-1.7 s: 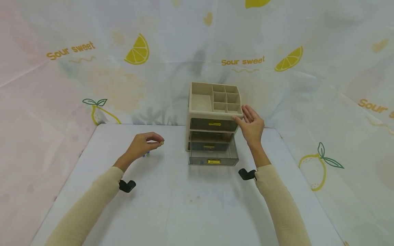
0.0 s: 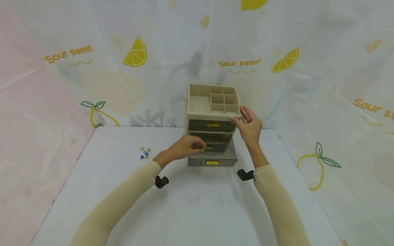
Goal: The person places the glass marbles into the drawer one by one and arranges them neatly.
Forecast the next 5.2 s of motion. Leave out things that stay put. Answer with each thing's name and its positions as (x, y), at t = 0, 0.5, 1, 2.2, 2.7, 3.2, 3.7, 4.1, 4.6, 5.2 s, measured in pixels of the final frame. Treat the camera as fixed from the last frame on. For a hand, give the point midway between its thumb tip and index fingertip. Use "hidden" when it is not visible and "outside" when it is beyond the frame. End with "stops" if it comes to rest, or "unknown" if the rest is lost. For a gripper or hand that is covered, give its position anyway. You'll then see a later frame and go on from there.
left hand: (200, 151) (203, 157) (202, 160) (203, 159) (196, 147) (167, 137) (147, 145) (142, 149) (141, 153) (142, 153)

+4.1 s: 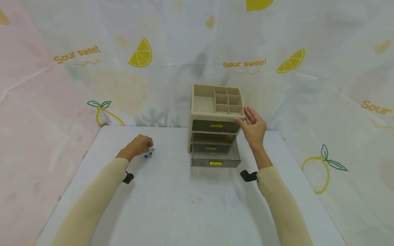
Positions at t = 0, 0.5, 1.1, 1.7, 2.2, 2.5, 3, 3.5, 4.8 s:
pale clear glass marble: (149, 151) (149, 151) (150, 150) (158, 143) (170, 139) (178, 138) (190, 141) (201, 145) hidden
left hand: (146, 149) (145, 152) (146, 152) (155, 143) (167, 138) (174, 138) (187, 140) (197, 145) (207, 159)

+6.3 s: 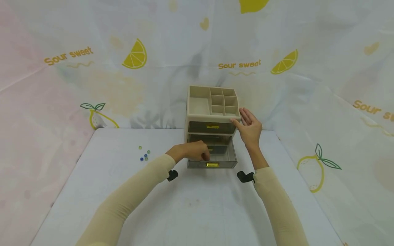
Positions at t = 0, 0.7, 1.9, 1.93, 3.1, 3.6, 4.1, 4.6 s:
green glass marble: (148, 152) (148, 152) hidden hidden hidden hidden (154, 147) (164, 146)
left hand: (202, 161) (199, 155) (155, 147) (155, 147) (147, 152) (147, 151) (150, 149) (160, 145)

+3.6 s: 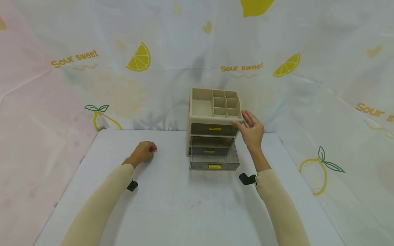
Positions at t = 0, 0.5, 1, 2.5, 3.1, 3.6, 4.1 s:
green glass marble: hidden (156, 149) (166, 147) (202, 147) (210, 154) (212, 155) (213, 160)
left hand: (150, 152) (153, 150) (163, 147) (198, 148) (206, 154) (208, 156) (210, 162)

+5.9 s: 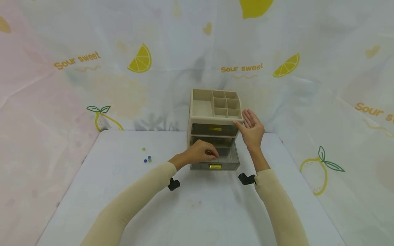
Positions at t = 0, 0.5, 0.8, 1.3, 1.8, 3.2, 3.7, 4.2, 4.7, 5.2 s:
blue glass marble: (149, 157) (149, 157) (149, 157) hidden hidden hidden (151, 155) (159, 148) (173, 144) (186, 144)
left hand: (214, 158) (203, 154) (188, 151) (163, 148) (149, 154) (147, 156) (147, 154) (156, 148) (170, 143) (182, 143)

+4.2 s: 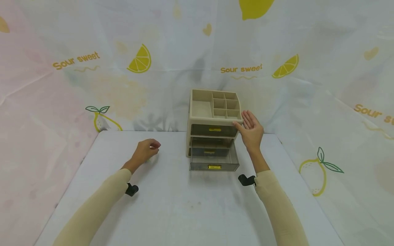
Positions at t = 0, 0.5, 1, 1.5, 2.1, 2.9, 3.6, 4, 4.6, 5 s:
blue glass marble: (158, 149) (173, 145) (185, 145) (200, 149) (211, 155) (217, 162) hidden hidden hidden hidden
left hand: (155, 148) (170, 143) (181, 143) (197, 149) (208, 156) (214, 164) (214, 165) (215, 166) (217, 162) (212, 157)

